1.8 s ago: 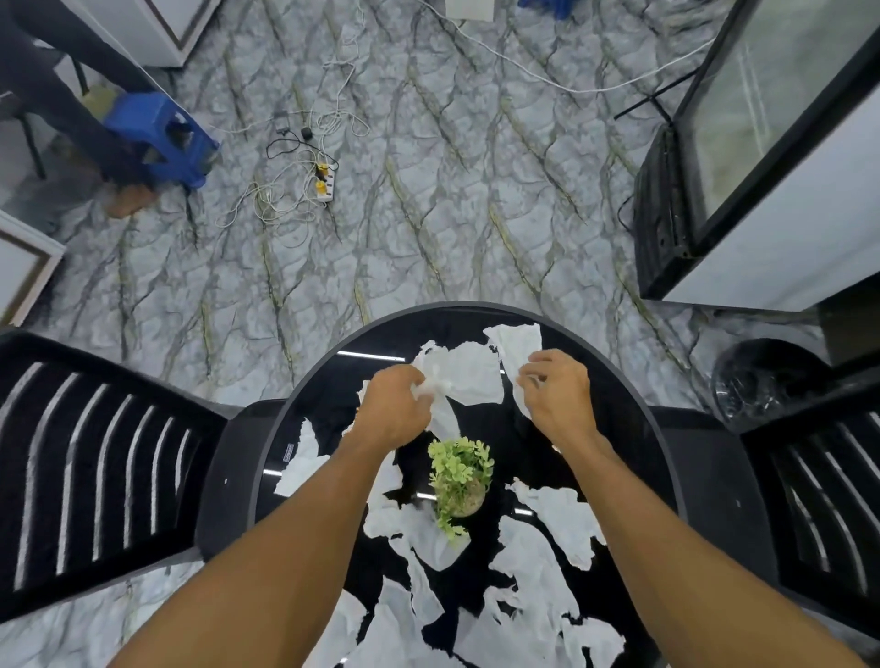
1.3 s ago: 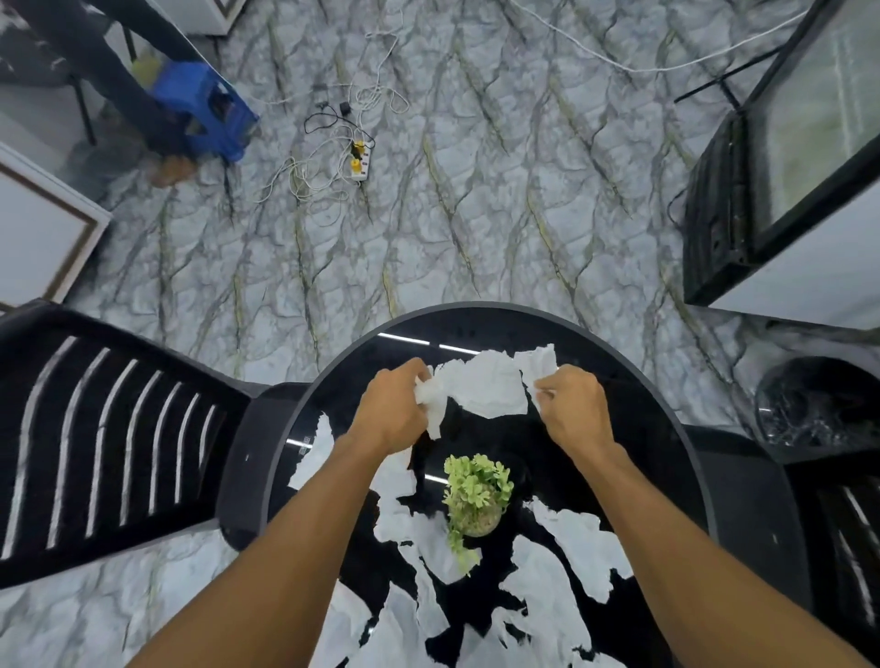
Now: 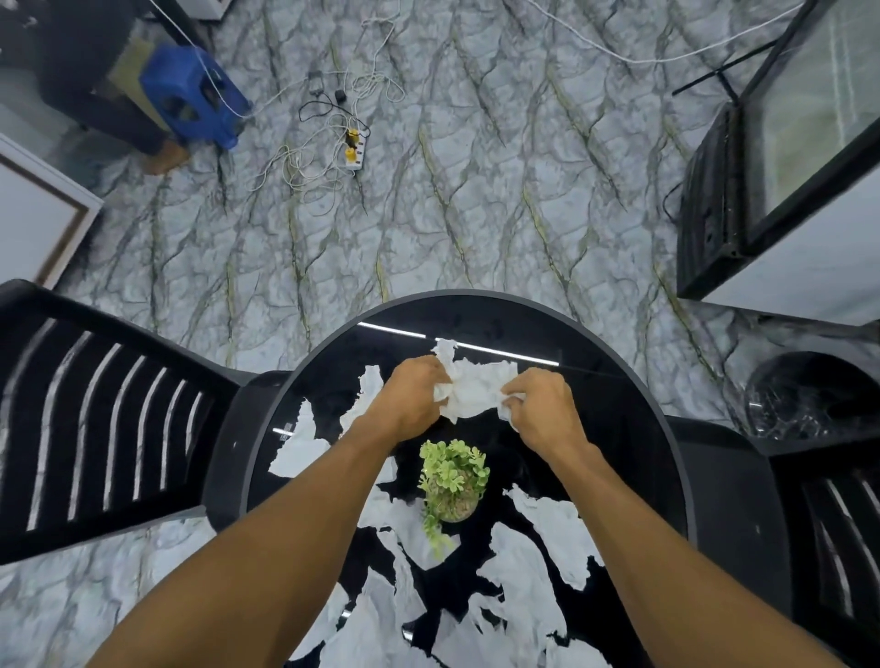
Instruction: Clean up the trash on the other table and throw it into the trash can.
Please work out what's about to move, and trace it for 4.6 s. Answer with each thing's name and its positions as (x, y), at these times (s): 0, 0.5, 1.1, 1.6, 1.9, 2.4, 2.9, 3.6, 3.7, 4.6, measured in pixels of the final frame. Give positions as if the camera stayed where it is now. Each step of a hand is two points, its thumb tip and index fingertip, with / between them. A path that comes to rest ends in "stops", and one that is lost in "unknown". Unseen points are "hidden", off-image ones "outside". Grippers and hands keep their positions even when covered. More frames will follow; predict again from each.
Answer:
torn white tissue paper: (451, 383) (374, 407) (296, 456) (306, 454) (277, 487) (303, 529) (312, 580) (222, 508) (211, 493) outside
torn white tissue paper: (500, 386) (452, 383) (301, 426) (379, 481) (363, 465) (396, 516) (377, 516) (318, 466) (333, 442) outside
left hand: (440, 399)/(448, 390) (364, 423)/(364, 418) (275, 465)/(290, 447) (287, 474)/(287, 491) (271, 499)/(272, 475) (281, 546)/(299, 517) (305, 663)/(313, 577) (228, 533)/(231, 512) (223, 514)/(220, 482) outside
right hand: (514, 397)/(508, 389) (456, 391)/(454, 378) (313, 440)/(302, 436) (377, 532)/(377, 509) (355, 496)/(354, 479) (398, 555)/(397, 544) (380, 551)/(365, 544) (309, 503)/(307, 475) (316, 488)/(316, 458) outside

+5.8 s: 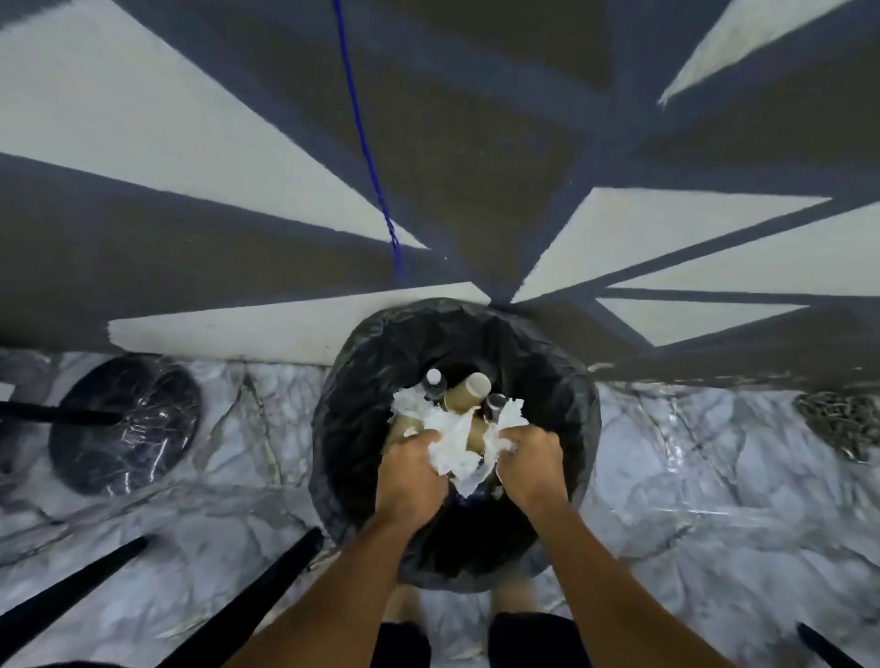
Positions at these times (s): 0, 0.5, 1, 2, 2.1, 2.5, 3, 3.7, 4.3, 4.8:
torn white tissue paper: (451, 443) (480, 417) (485, 437) hidden hidden hidden hidden hidden hidden hidden
torn white tissue paper: (503, 430) (501, 411) (507, 434) hidden hidden hidden hidden hidden hidden hidden
left hand: (441, 470)/(444, 440) (489, 439)/(484, 424) (454, 465)/(462, 435) outside unknown
right hand: (515, 454)/(503, 450) (494, 430)/(500, 418) (536, 452)/(530, 435) outside outside unknown

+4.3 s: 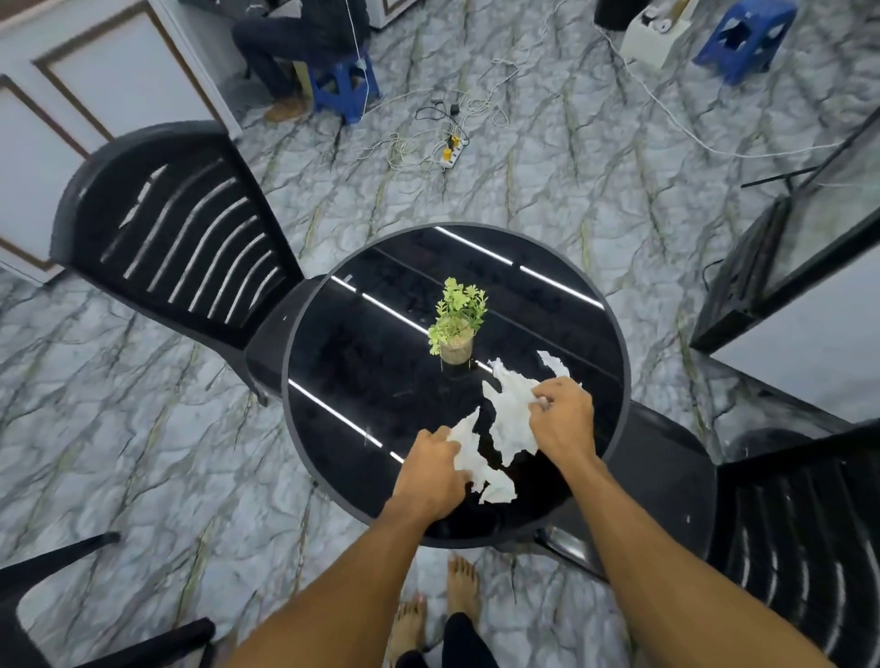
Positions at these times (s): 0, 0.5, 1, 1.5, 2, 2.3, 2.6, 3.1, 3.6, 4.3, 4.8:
large torn white tissue paper: (467, 446) (516, 372) (573, 372) (486, 418) (488, 420) (575, 373) (568, 392) (630, 432) outside outside outside
ragged white tissue paper: (514, 410) (515, 425) (531, 435) (515, 426) (537, 432) (542, 441) (545, 442) (662, 483) outside outside outside
left hand: (467, 467)/(454, 468) (501, 391)/(509, 373) (555, 379)/(554, 382) (459, 431)/(460, 439) (469, 440)/(470, 447) (563, 378)/(575, 367) (544, 390)/(549, 398) (611, 429)/(624, 441) outside outside outside
right hand: (542, 404)/(535, 398) (553, 443)/(539, 444) (548, 442)/(557, 452) (553, 449)/(542, 447) (542, 452)/(554, 475) (579, 467)/(569, 471) (578, 474)/(563, 465) (670, 512)/(686, 493) outside outside outside

